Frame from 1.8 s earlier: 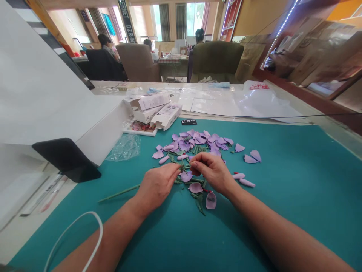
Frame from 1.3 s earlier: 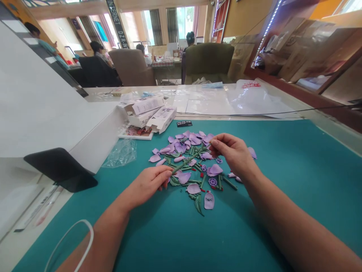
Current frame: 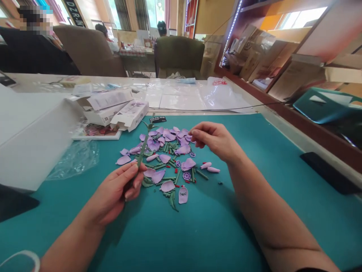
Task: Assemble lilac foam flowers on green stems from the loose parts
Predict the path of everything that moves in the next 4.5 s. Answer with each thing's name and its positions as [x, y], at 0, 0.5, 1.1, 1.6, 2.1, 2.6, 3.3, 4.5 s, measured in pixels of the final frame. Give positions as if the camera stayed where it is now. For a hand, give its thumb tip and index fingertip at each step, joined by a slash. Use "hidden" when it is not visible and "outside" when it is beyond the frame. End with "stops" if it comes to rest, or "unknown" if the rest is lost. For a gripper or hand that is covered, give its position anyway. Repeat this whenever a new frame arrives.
green flower stem with sepals: [139, 165] [131, 177] [133, 177] [136, 174] [140, 175] [144, 173] [144, 174] [134, 171]
left hand: [144, 165]/[146, 171] [142, 164]/[141, 162] [143, 164]/[145, 161] [141, 167]/[144, 163] [144, 170]/[148, 166] [143, 173]/[150, 165] [143, 175]/[149, 168] [138, 167]/[139, 161]
right hand: [190, 133]/[190, 136] [210, 131]/[206, 132] [202, 145]/[200, 146] [175, 152]/[175, 150] [149, 166]/[154, 164] [147, 169]/[157, 166] [150, 167]/[157, 165] [163, 160]/[165, 157]

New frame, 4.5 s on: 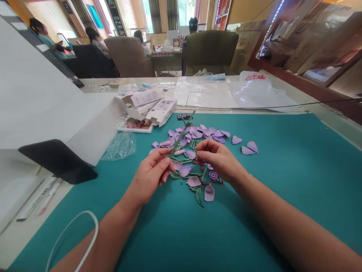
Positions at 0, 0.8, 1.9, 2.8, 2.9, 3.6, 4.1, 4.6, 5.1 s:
green flower stem with sepals: [169, 160] [165, 158] [158, 157] [157, 158] [157, 159] [157, 160] [155, 158] [144, 153] [134, 153]
left hand: [173, 158]/[173, 152] [170, 154]/[170, 151] [162, 149]/[163, 148] [164, 149]/[164, 148] [164, 149]/[164, 148] [164, 150]/[163, 148] [162, 150]/[161, 148] [150, 144]/[152, 141] [136, 140]/[140, 136]
right hand: [195, 154]/[196, 151] [200, 165]/[197, 167] [198, 162]/[189, 164] [214, 154]/[211, 151] [216, 153]/[215, 152] [235, 147]/[228, 149] [238, 136]/[230, 135] [200, 146]/[187, 147] [206, 149]/[195, 152]

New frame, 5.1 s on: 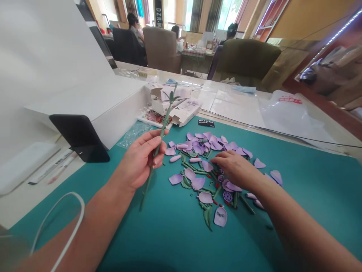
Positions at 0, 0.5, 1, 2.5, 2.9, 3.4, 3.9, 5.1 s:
green flower stem with sepals: [157, 151] [154, 157] [152, 158] [155, 155] [154, 156] [153, 158] [157, 155] [158, 155]
lilac petal: [198, 183] [198, 183] [198, 183] [198, 183] [198, 183] [198, 183] [198, 187] [204, 192]
left hand: [163, 138]/[167, 134] [160, 145]/[164, 141] [160, 144]/[163, 142] [163, 147]/[165, 144] [162, 145]/[165, 143] [162, 147]/[165, 143] stops
right hand: [224, 165]/[210, 164] [231, 169]/[214, 167] [207, 162]/[192, 156] [213, 170]/[197, 168] [213, 187]/[196, 185] [216, 176]/[201, 179] [207, 190]/[197, 184] [205, 194]/[203, 194]

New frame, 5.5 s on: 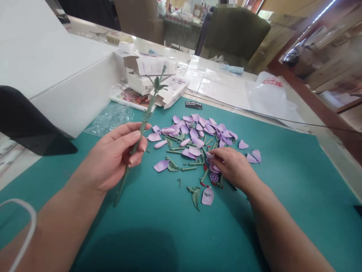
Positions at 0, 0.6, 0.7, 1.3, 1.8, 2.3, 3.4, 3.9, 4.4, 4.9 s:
green flower stem with sepals: [137, 141] [136, 144] [134, 143] [144, 147] [146, 149] [154, 153] [194, 167] [194, 166] [190, 159] [190, 157]
left hand: [142, 134]/[148, 129] [142, 134]/[147, 128] [142, 133]/[146, 128] [152, 140]/[153, 136] [152, 140]/[154, 136] [163, 147]/[161, 142] [210, 148]/[199, 146] [206, 151]/[193, 152] [198, 151]/[191, 151] [197, 153]/[192, 153]
right hand: [210, 158]/[207, 156] [179, 174]/[164, 167] [176, 175]/[159, 169] [245, 172]/[234, 168] [225, 173]/[225, 175] [223, 168]/[222, 172] [212, 142]/[213, 144] [206, 143]/[207, 149] [204, 144]/[206, 150] [205, 145]/[209, 152]

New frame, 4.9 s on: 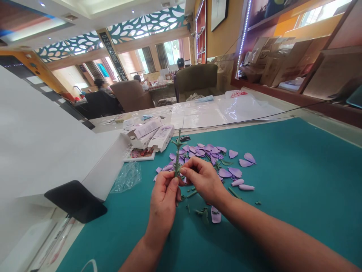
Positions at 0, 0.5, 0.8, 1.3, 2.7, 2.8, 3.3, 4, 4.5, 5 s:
green flower stem with sepals: [175, 182] [176, 181] [174, 182] [175, 183] [174, 205] [172, 206] [165, 199] [166, 194] stops
tiny green thorn piece: [258, 202] [258, 202] [258, 202] [258, 202] [247, 199] [227, 189] [174, 183] [169, 188] [170, 190] [171, 193]
left hand: [178, 178]/[177, 179] [179, 177]/[179, 179] [177, 176]/[177, 178] [179, 176]/[178, 182] [180, 186]/[183, 185] [179, 186]/[183, 186] [169, 182]/[173, 183] [166, 186]/[170, 188] [172, 192]/[169, 189] [173, 195]/[169, 194]
right hand: [180, 171]/[185, 174] [178, 171]/[184, 174] [176, 171]/[180, 174] [177, 174]/[183, 175] [250, 198]/[246, 202] [234, 194]/[228, 196] [174, 183]/[176, 180] [169, 189]/[174, 189] [169, 192]/[175, 190] [171, 197]/[176, 192]

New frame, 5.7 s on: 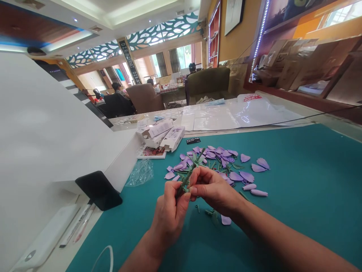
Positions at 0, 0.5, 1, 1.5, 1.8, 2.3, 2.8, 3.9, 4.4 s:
green flower stem with sepals: [182, 190] [182, 190] [182, 190] [178, 181] [175, 175] [177, 181] [179, 186] [168, 179] [169, 181]
right hand: [190, 192]/[194, 185] [189, 192]/[194, 186] [187, 190]/[192, 184] [198, 176]/[195, 170] [230, 160]/[228, 162] [242, 177]/[239, 181] [237, 177]/[238, 180] [205, 167]/[203, 170] [199, 170]/[198, 173]

